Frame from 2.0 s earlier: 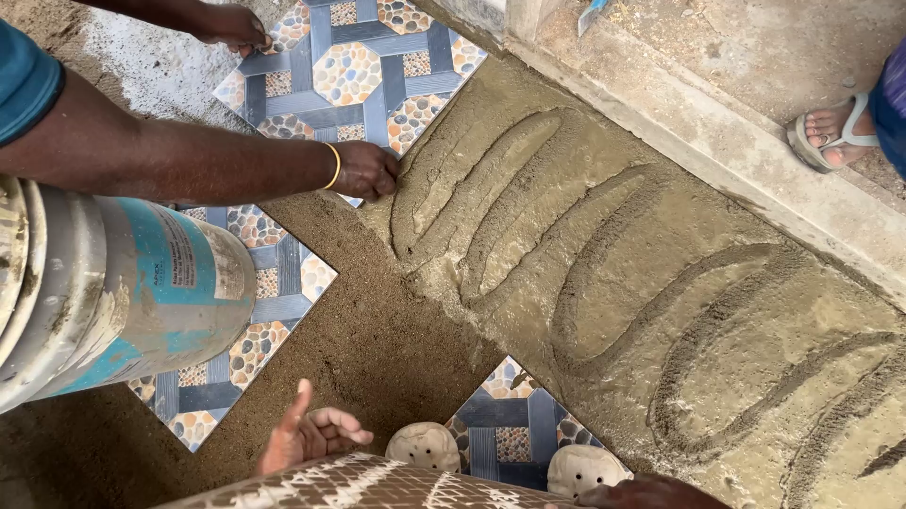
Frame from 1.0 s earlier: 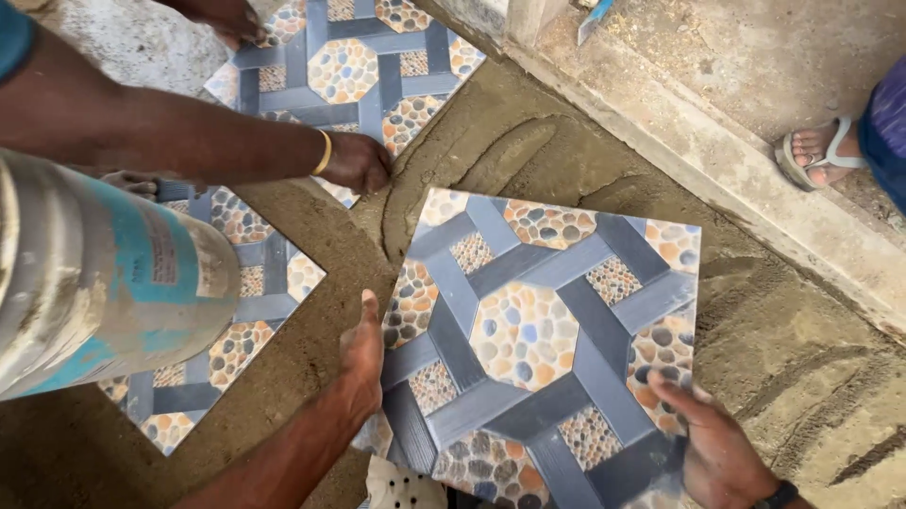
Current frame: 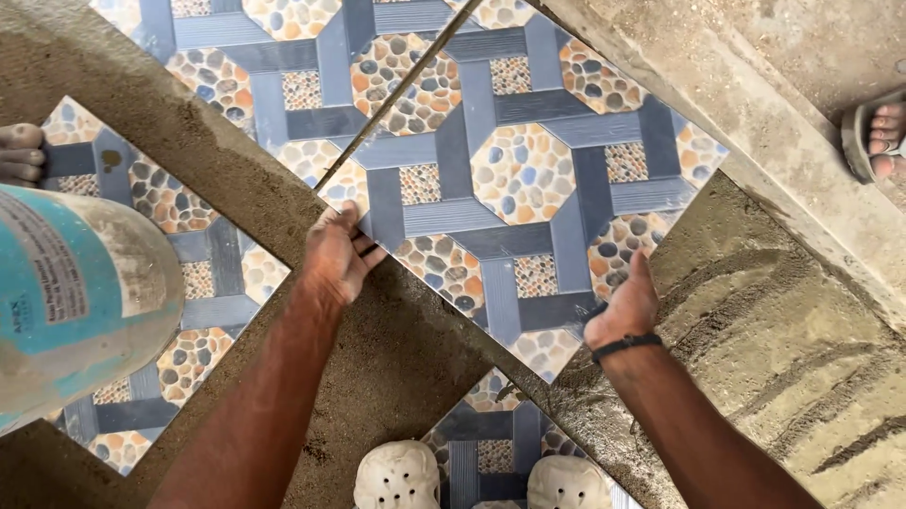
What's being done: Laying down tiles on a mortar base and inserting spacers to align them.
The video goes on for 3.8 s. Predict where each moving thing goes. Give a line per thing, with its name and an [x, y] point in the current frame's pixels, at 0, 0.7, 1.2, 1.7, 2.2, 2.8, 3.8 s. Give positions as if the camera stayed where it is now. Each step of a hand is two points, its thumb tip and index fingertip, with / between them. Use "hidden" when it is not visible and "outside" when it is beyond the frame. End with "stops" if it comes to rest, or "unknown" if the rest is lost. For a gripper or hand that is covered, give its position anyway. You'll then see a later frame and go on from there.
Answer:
blue pebble-patterned tile: [522, 173] [520, 171] [512, 172] [513, 175] [523, 179] [525, 185] [505, 192]
left hand: [349, 211]/[367, 207] [348, 201]/[359, 213] [345, 204]/[352, 220] [348, 209]/[356, 224] [342, 198]/[333, 210] [328, 193]/[326, 205] [309, 203]/[311, 212]
right hand: [649, 251]/[633, 264] [635, 248]/[618, 255] [624, 252]/[624, 266] [625, 253]/[625, 258] [633, 256]/[638, 269] [622, 263]/[615, 280] [601, 173]/[621, 151]

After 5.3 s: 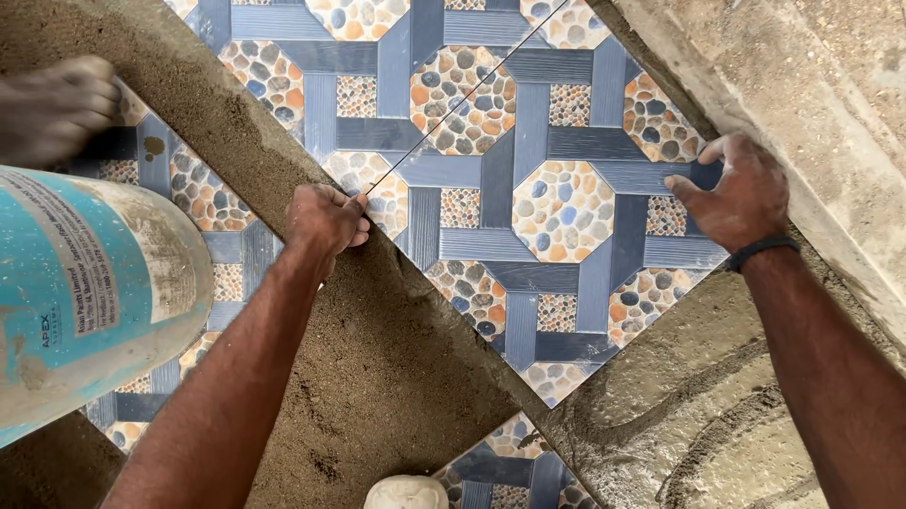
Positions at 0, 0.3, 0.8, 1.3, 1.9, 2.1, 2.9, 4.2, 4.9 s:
left hand: [362, 203]/[361, 213] [364, 205]/[361, 216] [362, 206]/[360, 216] [359, 201]/[356, 211] [323, 245]/[381, 188] [322, 244]/[368, 186] [337, 215]/[366, 150] [299, 237]/[240, 194] [285, 240]/[251, 212]
right hand: [670, 188]/[708, 162] [675, 184]/[713, 167] [687, 180]/[712, 166] [618, 191]/[654, 146] [561, 229]/[585, 149] [561, 230]/[584, 150] [561, 230]/[585, 151] stops

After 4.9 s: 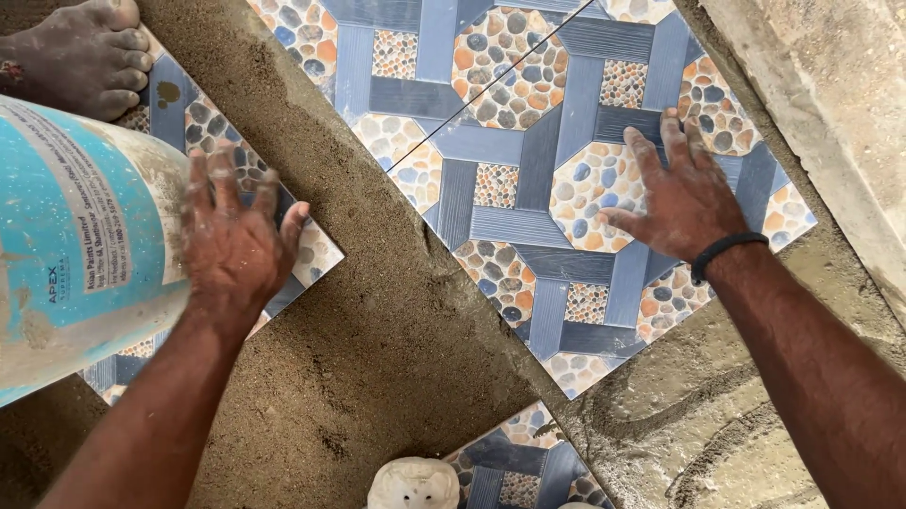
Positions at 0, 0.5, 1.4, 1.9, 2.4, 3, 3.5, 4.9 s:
left hand: [300, 207]/[262, 173] [137, 69]/[149, 87] [132, 36]/[119, 54] [132, 37]/[124, 57] [269, 148]/[246, 146] [300, 254]/[243, 176] [301, 257]/[252, 215] [298, 245]/[255, 218]

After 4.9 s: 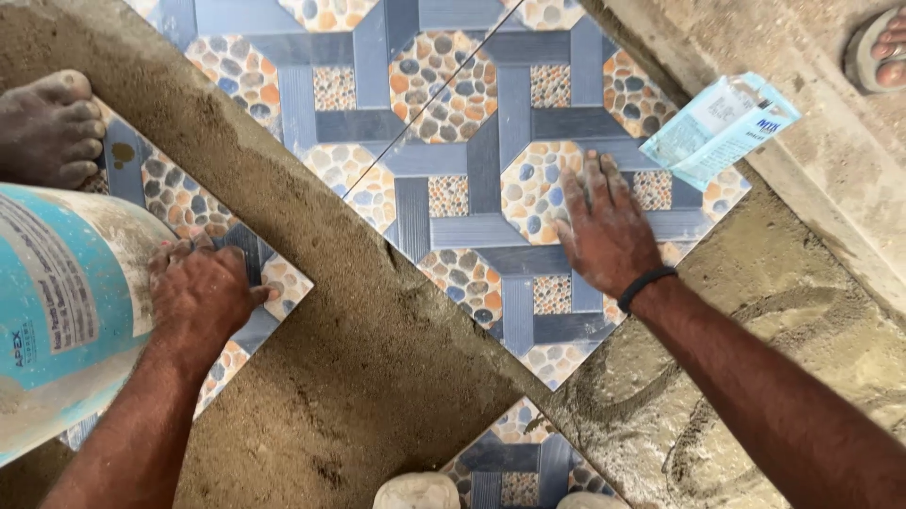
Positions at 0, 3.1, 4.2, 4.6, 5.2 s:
left hand: [273, 296]/[230, 276] [263, 296]/[216, 266] [262, 275]/[215, 260] [262, 271]/[210, 259] [266, 269]/[218, 256]
right hand: [557, 222]/[572, 166] [749, 147]/[730, 134] [628, 360]/[657, 366] [685, 369]/[677, 355] [856, 318]/[837, 310]

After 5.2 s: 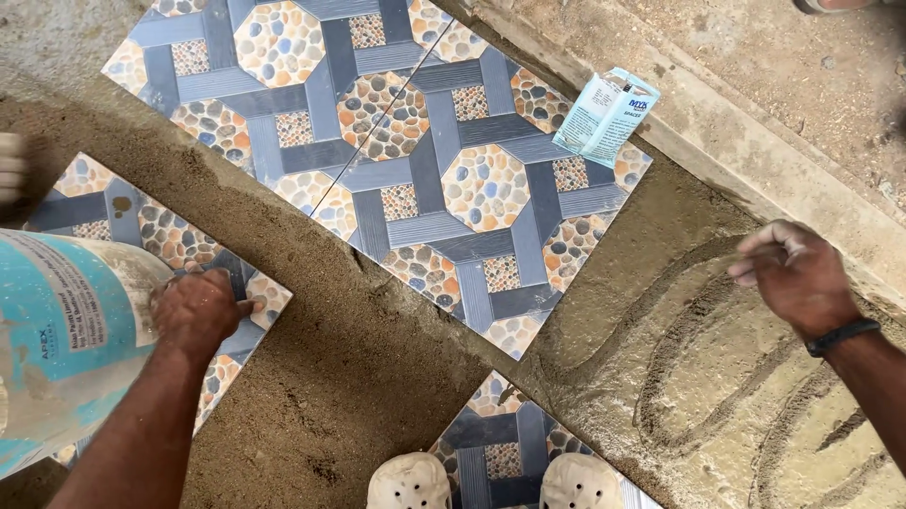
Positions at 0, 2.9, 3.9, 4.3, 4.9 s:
light blue packet of yellow tile spacers: [606, 117] [606, 117] [651, 52] outside outside
right hand: [759, 261]/[743, 257] outside [686, 58]/[689, 53] [716, 30]/outside [716, 85]/[740, 46]

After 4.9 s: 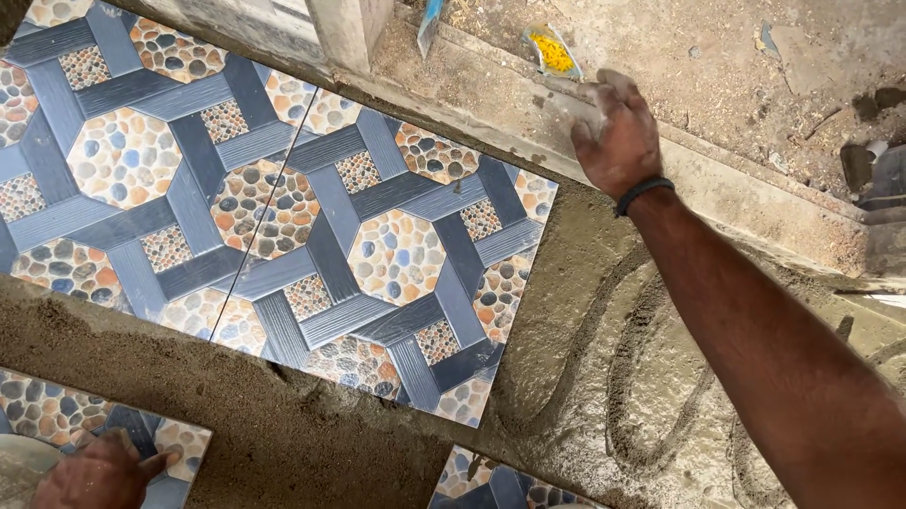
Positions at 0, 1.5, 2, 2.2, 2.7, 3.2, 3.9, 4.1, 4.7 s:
blue pebble-patterned tile: hidden outside outside outside [711, 260] [639, 360] [606, 349] stops
left hand: [168, 456]/[115, 465] [403, 234]/[377, 256] [884, 71]/[751, 53] unknown
right hand: [579, 129]/[588, 91] outside unknown

